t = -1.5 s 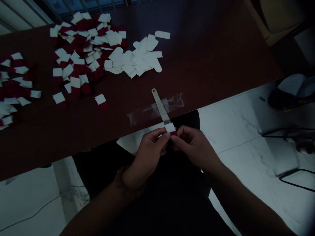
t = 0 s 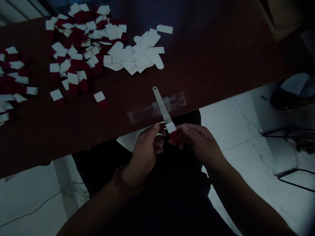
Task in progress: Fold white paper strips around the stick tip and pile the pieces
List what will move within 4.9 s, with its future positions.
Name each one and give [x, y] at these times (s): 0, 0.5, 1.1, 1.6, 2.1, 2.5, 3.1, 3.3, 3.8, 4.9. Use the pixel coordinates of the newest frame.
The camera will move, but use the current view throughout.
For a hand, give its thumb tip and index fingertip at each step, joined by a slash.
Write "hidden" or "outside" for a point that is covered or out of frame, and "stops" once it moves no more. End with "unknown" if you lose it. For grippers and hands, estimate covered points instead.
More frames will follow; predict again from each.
left hand: [160, 123]/[167, 131] [174, 132]/[173, 134] [171, 127]/[173, 132] [169, 124]/[170, 134] [167, 120]/[174, 133] [169, 123]/[178, 125] [165, 129]/[170, 128] [164, 132]/[166, 127] [165, 132]/[166, 133] [164, 130]/[166, 129]
right hand: [180, 125]/[171, 132] [172, 134]/[172, 141] [174, 128]/[170, 134] [175, 129]/[166, 141] [174, 135]/[167, 144] [174, 133]/[168, 144] [173, 131]/[169, 144] [179, 125]/[176, 125] [177, 126]/[174, 125] [176, 125]/[173, 124]

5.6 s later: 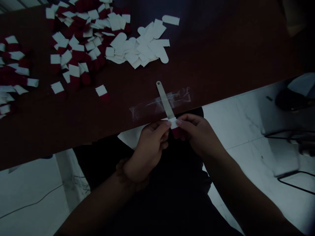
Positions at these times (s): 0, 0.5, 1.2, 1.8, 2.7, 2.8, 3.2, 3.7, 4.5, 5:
red fabric sleeve with white cuff: [175, 127] [174, 125] [175, 126] [175, 129] [176, 128] [175, 128] [180, 139] [180, 155] [148, 170] [135, 162]
left hand: [172, 122]/[167, 133] [172, 118]/[167, 132] [179, 125]/[179, 126] [179, 122]/[180, 126] [175, 125]/[175, 123] [175, 125]/[175, 123] [178, 138]/[180, 135] [180, 161]/[182, 154] [135, 189]/[142, 172] [119, 179]/[126, 160]
right hand: [174, 121]/[176, 125] [174, 115]/[175, 120] [185, 124]/[174, 116] [182, 122]/[173, 121] [183, 132]/[178, 122] [183, 133]/[178, 122] [183, 144]/[181, 133] [182, 167]/[182, 154] [140, 179]/[139, 178] [128, 170]/[131, 174]

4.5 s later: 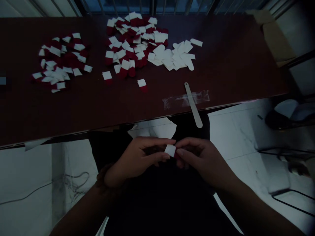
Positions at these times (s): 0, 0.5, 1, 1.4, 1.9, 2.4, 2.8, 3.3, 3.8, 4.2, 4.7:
red fabric sleeve with white cuff: [172, 151] [159, 144] [146, 66] stops
red fabric sleeve with white cuff: hidden hidden hidden hidden [38, 73] [132, 120] [190, 142] [199, 131] [198, 131] [199, 130] [197, 123]
left hand: [171, 157]/[177, 143] [155, 150]/[160, 135] [96, 107]/[99, 101] [50, 96]/[50, 91] [52, 70]/[54, 75] [125, 122]/[128, 122] [189, 143]/[192, 137] [199, 130]/[198, 133] [202, 129]/[199, 132] [203, 129]/[200, 132] [199, 117]/[196, 122]
right hand: [173, 150]/[171, 151] [161, 144]/[163, 148] [156, 79]/[155, 77] [156, 144]/[153, 148] [152, 151]/[150, 157] [164, 146]/[159, 141] [192, 145]/[186, 137] [201, 128]/[201, 131] [199, 127]/[199, 130] [200, 127]/[201, 129] [197, 117]/[198, 121]

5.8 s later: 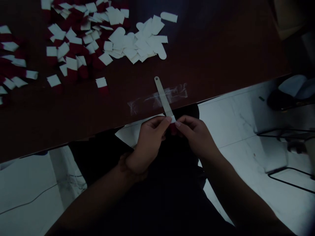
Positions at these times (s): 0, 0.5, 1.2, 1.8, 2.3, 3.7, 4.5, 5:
white rounded paper strip: hidden hidden [159, 54] [165, 111] [167, 108] [167, 108] [167, 109] [169, 111]
left hand: [172, 117]/[171, 123] [172, 122]/[177, 123] [170, 126]/[178, 129] [157, 110]/[157, 111] [163, 106]/[160, 110] [165, 105]/[159, 111] [162, 107]/[154, 114] [166, 112]/[158, 115]
right hand: [173, 121]/[174, 128] [192, 72]/[188, 69] [169, 50]/[163, 48] [176, 113]/[174, 118] [173, 121]/[167, 127] [168, 118]/[164, 126] [169, 118]/[162, 124] [168, 115]/[162, 124]

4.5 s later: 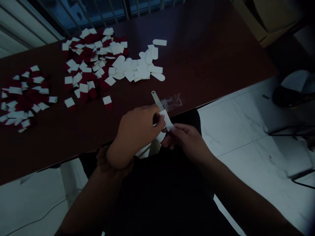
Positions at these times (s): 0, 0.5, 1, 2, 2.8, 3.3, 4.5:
red fabric sleeve with white cuff: [170, 130] [170, 129] [171, 130] [172, 132] [170, 156] [156, 159] [145, 153]
left hand: [161, 117]/[155, 124] [165, 121]/[159, 124] [160, 123]/[167, 118] [162, 144]/[165, 146] [165, 150]/[175, 149] [149, 151]/[165, 149] [140, 149]/[149, 153]
right hand: [168, 126]/[162, 133] [167, 124]/[163, 132] [168, 126]/[163, 134] [170, 134]/[164, 142] [169, 160]/[168, 179] [156, 166]/[148, 177] [143, 161]/[139, 169]

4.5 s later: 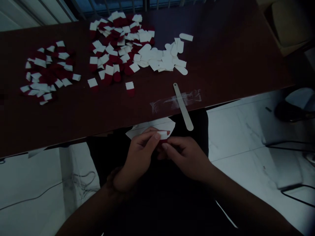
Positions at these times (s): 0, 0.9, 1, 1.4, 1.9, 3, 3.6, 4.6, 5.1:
red fabric sleeve with white cuff: [163, 138] [162, 137] [161, 136] [160, 138] [155, 140] hidden hidden hidden hidden
red fabric sleeve with white cuff: hidden hidden hidden hidden hidden hidden [162, 142] [189, 131] [190, 128]
left hand: [160, 133]/[167, 140] [158, 133]/[167, 136] [158, 133]/[167, 136] [157, 134]/[160, 137] [153, 137]/[154, 142] [56, 90]/[66, 82] [158, 140]/[159, 139] [191, 128]/[192, 130] [186, 117]/[186, 123]
right hand: [161, 145]/[156, 153] [161, 141]/[155, 146] [161, 140]/[155, 146] [159, 142]/[155, 147] [156, 142]/[156, 149] [153, 156]/[150, 161] [166, 147]/[162, 151] [190, 128]/[189, 127] [190, 120]/[189, 129]

